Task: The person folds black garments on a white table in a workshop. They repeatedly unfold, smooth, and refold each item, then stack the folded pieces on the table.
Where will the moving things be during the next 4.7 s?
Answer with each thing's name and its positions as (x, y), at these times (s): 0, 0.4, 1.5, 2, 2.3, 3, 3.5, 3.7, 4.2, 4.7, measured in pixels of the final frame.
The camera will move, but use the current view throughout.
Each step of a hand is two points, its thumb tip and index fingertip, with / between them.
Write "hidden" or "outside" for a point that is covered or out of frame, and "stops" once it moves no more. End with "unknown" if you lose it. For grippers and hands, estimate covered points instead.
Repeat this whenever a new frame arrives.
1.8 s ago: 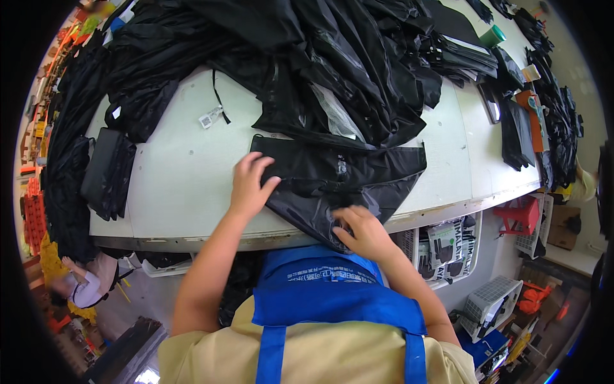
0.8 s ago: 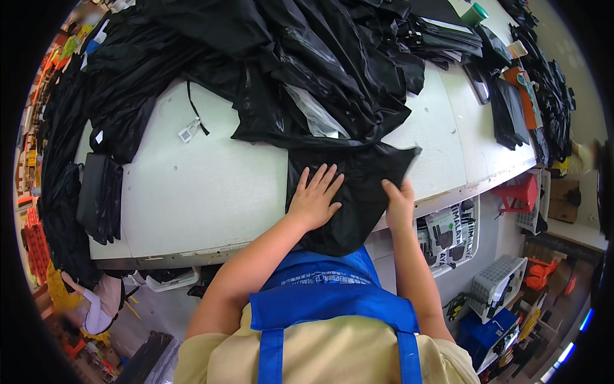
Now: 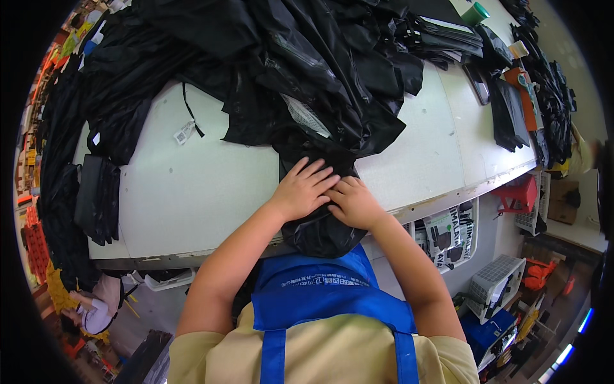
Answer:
black hooded rain jacket: (302, 82) (298, 82) (264, 53) (251, 52) (250, 47) (254, 46) (249, 47) (245, 54) (238, 61) (258, 64)
left hand: (328, 198)/(336, 176) (326, 200)/(333, 175) (314, 194)/(311, 187) (323, 179)/(317, 175) (311, 162)/(306, 159) (301, 169)/(299, 161) (299, 165)/(296, 155) (299, 183)/(297, 170) (284, 192)/(280, 192) (328, 189)/(334, 171)
right hand: (339, 209)/(324, 190) (345, 219)/(343, 211) (329, 190)/(329, 173) (342, 187)/(343, 178) (344, 165)/(347, 158) (350, 160)/(349, 156) (343, 173)/(343, 151) (347, 181)/(346, 164) (336, 182)/(335, 177) (361, 172)/(357, 158)

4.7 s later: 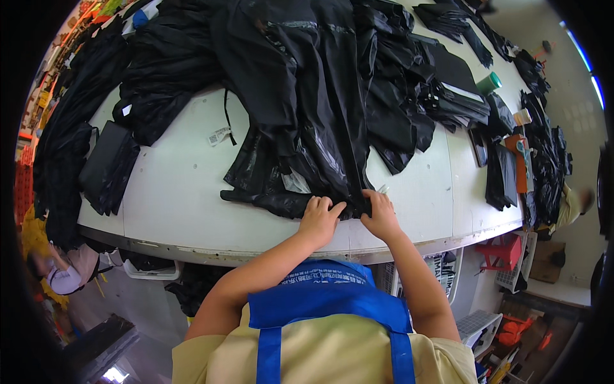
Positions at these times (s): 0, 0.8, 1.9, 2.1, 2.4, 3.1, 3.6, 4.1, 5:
black hooded rain jacket: (302, 96) (295, 109) (302, 112) (303, 109) (303, 109) (303, 129) (305, 140) (304, 148) (314, 116)
left hand: (336, 219)/(344, 205) (347, 224)/(337, 222) (262, 201)/(259, 204) (276, 197)/(274, 182) (273, 200)/(285, 188) (270, 264)/(291, 251) (232, 182)/(234, 179) (206, 242)/(201, 236) (145, 191)/(152, 181)
right hand: (367, 210)/(366, 197) (354, 219)/(351, 216) (374, 220)/(379, 217) (386, 198)/(388, 197) (407, 175)/(406, 174) (400, 241)/(400, 235) (392, 159)/(390, 161) (424, 187)/(426, 183) (458, 120)/(454, 108)

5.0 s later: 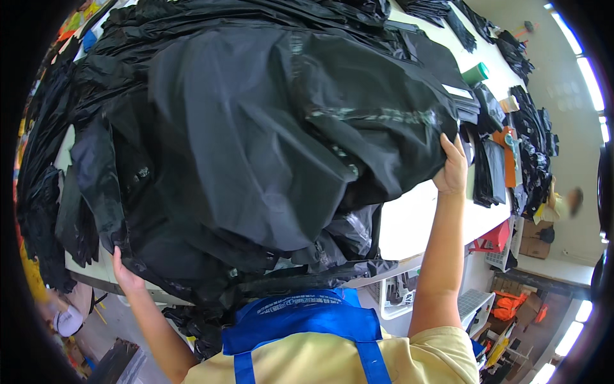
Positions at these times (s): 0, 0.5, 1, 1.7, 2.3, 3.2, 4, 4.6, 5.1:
black hooded rain jacket: (269, 154) (227, 196) (291, 158) (235, 212) (226, 213) (226, 218) (294, 185) (285, 209) (269, 222)
left hand: (116, 246)/(120, 233) (104, 261)/(111, 244) (231, 274)/(233, 268) (153, 267)/(142, 250) (273, 278)/(259, 252) (135, 200)/(143, 191) (232, 132)/(229, 122) (156, 208)/(158, 211) (134, 222)/(141, 224)
right hand: (446, 136)/(442, 119) (493, 130)/(492, 117) unknown

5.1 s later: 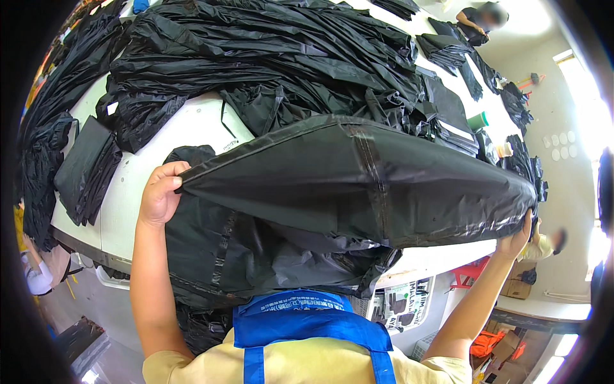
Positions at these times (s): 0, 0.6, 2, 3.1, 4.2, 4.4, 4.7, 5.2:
black hooded rain jacket: (326, 202) (253, 247) (197, 256) (212, 275) (247, 237) (247, 235) (296, 249) (281, 236)
left hand: (179, 181)/(184, 185) (170, 213)/(178, 164) (152, 279)/(152, 278) (166, 288)/(155, 294) (118, 269)/(110, 250) (95, 270)/(94, 250) (60, 234)/(71, 239) (180, 226)/(166, 225)
right hand: (528, 213)/(523, 198) (427, 258)/(424, 213) (178, 259)/(179, 257) (188, 291)/(184, 273) (359, 173)/(384, 139) (387, 219)/(382, 186) (480, 177)/(485, 165) (216, 246)/(230, 235)

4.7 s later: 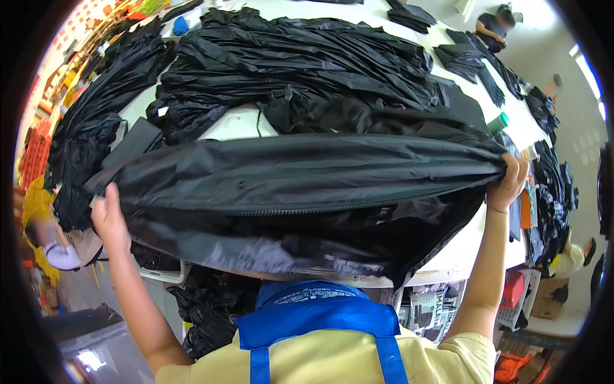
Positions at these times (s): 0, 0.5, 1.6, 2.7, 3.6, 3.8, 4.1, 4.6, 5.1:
black hooded rain jacket: (302, 197) (291, 185) (316, 203) (335, 217) (329, 214) (327, 213) (331, 211) (340, 208) (336, 213)
left hand: (114, 182)/(121, 191) (220, 160)/(209, 166) (147, 159)/(149, 160) (349, 257)/(348, 251) (325, 240)/(323, 237) (324, 242)/(320, 238) (332, 247)/(329, 239) (402, 265)/(400, 260) (397, 268)/(394, 264)
right hand: (488, 164)/(489, 150) (243, 187)/(256, 192) (426, 259)/(430, 261) (398, 277)/(399, 263) (395, 270)/(392, 269) (396, 268)/(394, 267) (398, 268)/(397, 268) (396, 273)/(397, 269) (394, 273)/(397, 271)

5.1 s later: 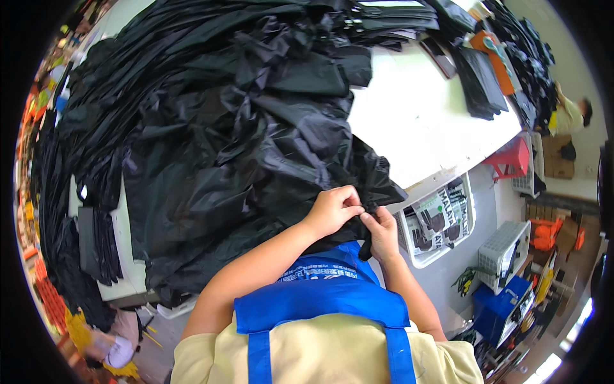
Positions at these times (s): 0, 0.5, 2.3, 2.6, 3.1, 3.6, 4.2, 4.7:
black hooded rain jacket: (259, 182) (244, 185) (178, 180) (130, 247) (188, 178) (153, 184) (146, 193) (117, 52)
left hand: (361, 209)/(355, 206) (221, 273)/(211, 258) (85, 190)/(93, 183) (59, 273)/(55, 256) (63, 192)/(70, 181) (45, 226)/(49, 211) (31, 203)/(35, 192) unknown
right hand: (363, 215)/(364, 210) (401, 155)/(418, 144) (435, 24)/(415, 14) (508, 58)/(495, 46) outside outside outside unknown

